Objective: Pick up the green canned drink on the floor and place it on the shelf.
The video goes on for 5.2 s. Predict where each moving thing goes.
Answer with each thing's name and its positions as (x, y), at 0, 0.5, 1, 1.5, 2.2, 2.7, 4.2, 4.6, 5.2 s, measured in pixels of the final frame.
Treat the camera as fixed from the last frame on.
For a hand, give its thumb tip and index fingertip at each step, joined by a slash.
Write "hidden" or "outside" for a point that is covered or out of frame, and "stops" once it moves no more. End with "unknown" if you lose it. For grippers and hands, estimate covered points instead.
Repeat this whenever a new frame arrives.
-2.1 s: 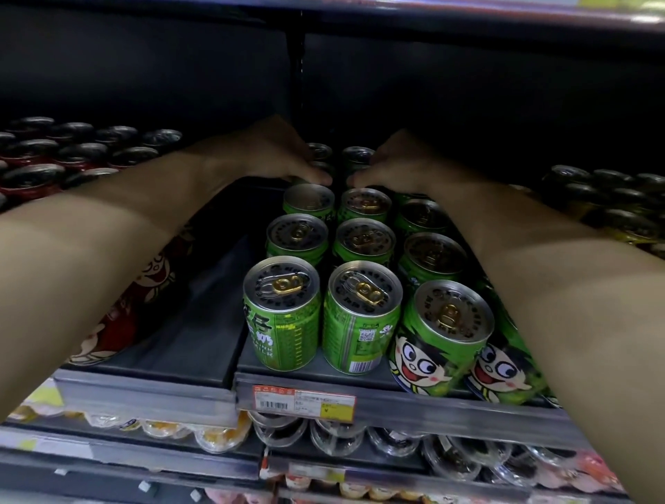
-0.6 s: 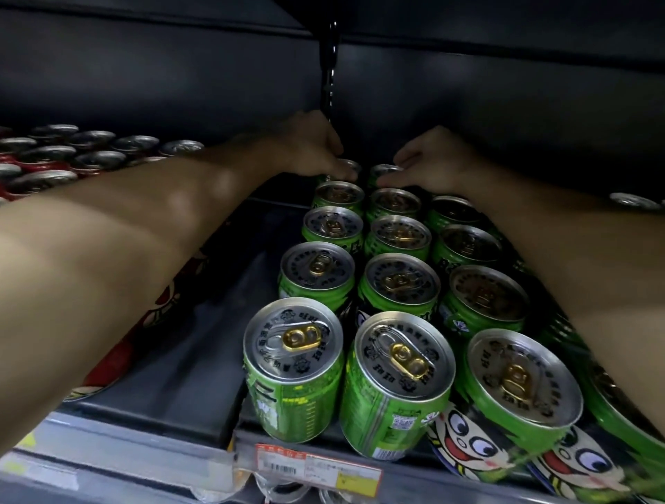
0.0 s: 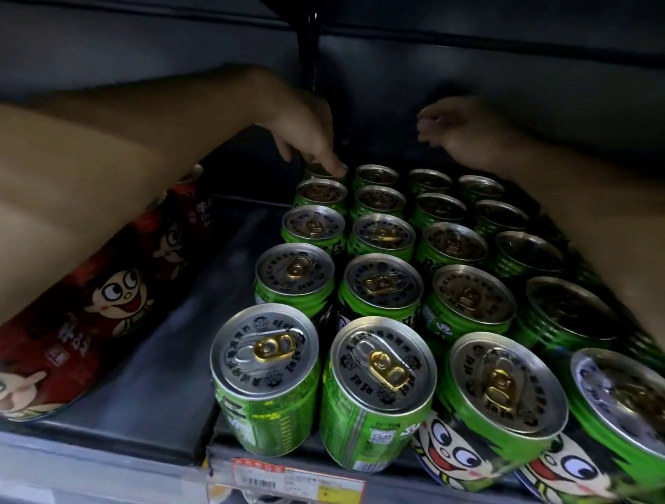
green cartoon milk can: (266, 379) (266, 379) (266, 379) (266, 379) (266, 379) (266, 379) (270, 394) (272, 385) (262, 399)
green cartoon milk can: (376, 393) (376, 393) (376, 393) (376, 393) (376, 393) (376, 393) (374, 412) (369, 406) (373, 425)
right hand: (415, 133)/(416, 129) (458, 184)/(481, 190) (453, 193)/(471, 173) (459, 189)/(482, 187) (381, 174)/(407, 189) (367, 242)/(409, 230) (324, 432)/(380, 290) (309, 399)/(381, 294) (314, 391)/(413, 332)

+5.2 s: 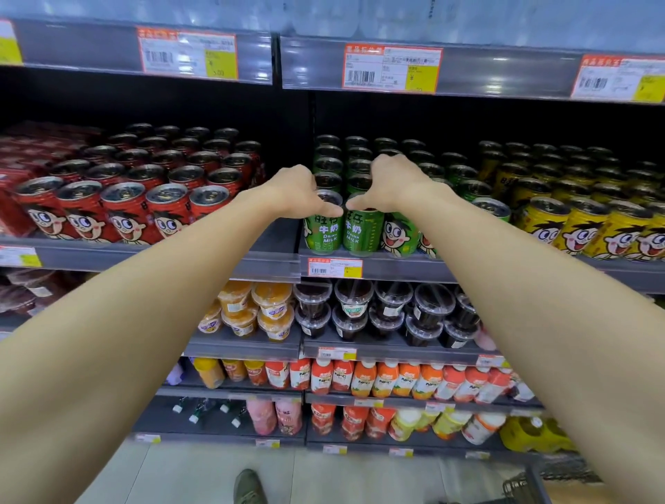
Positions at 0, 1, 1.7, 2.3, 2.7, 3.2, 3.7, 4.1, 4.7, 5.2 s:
green cartoon milk can: (323, 221) (327, 220) (328, 221) (328, 219) (331, 220) (365, 227) stops
green cartoon milk can: (429, 242) (429, 242) (429, 242) (429, 242) (429, 242) (441, 227) (439, 228) (441, 228) stops
left hand: (342, 210)/(314, 195) (347, 207)/(312, 204) (349, 210)/(310, 202) (339, 210)/(316, 193) (338, 210)/(315, 195) (417, 213)/(392, 202) (426, 216)/(397, 190) (424, 220)/(399, 183) (428, 221)/(402, 186) (429, 222)/(408, 183)
right hand: (344, 204)/(374, 187) (356, 216)/(366, 183) (355, 218)/(358, 180) (355, 216)/(356, 177) (358, 211)/(358, 169) (426, 207)/(452, 197) (434, 217)/(446, 186) (433, 212)/(451, 188) (433, 216)/(447, 185) (439, 196)/(458, 173)

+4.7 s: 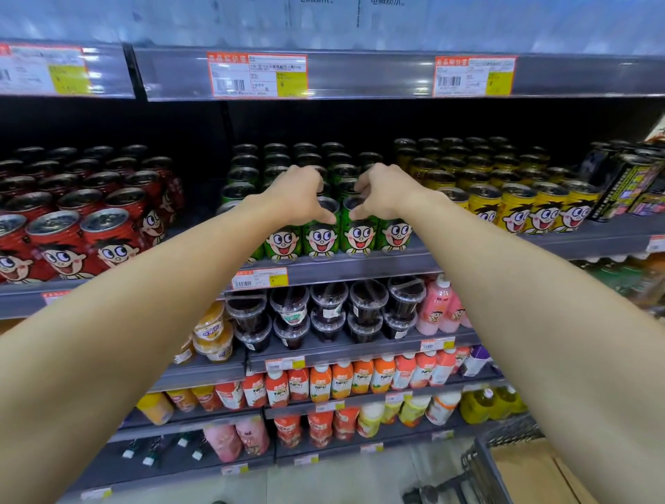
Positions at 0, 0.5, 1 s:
left hand: (340, 221)/(315, 189) (341, 222)/(320, 185) (368, 219)/(350, 189)
right hand: (346, 216)/(359, 184) (347, 196)/(366, 171) (384, 212)/(407, 184)

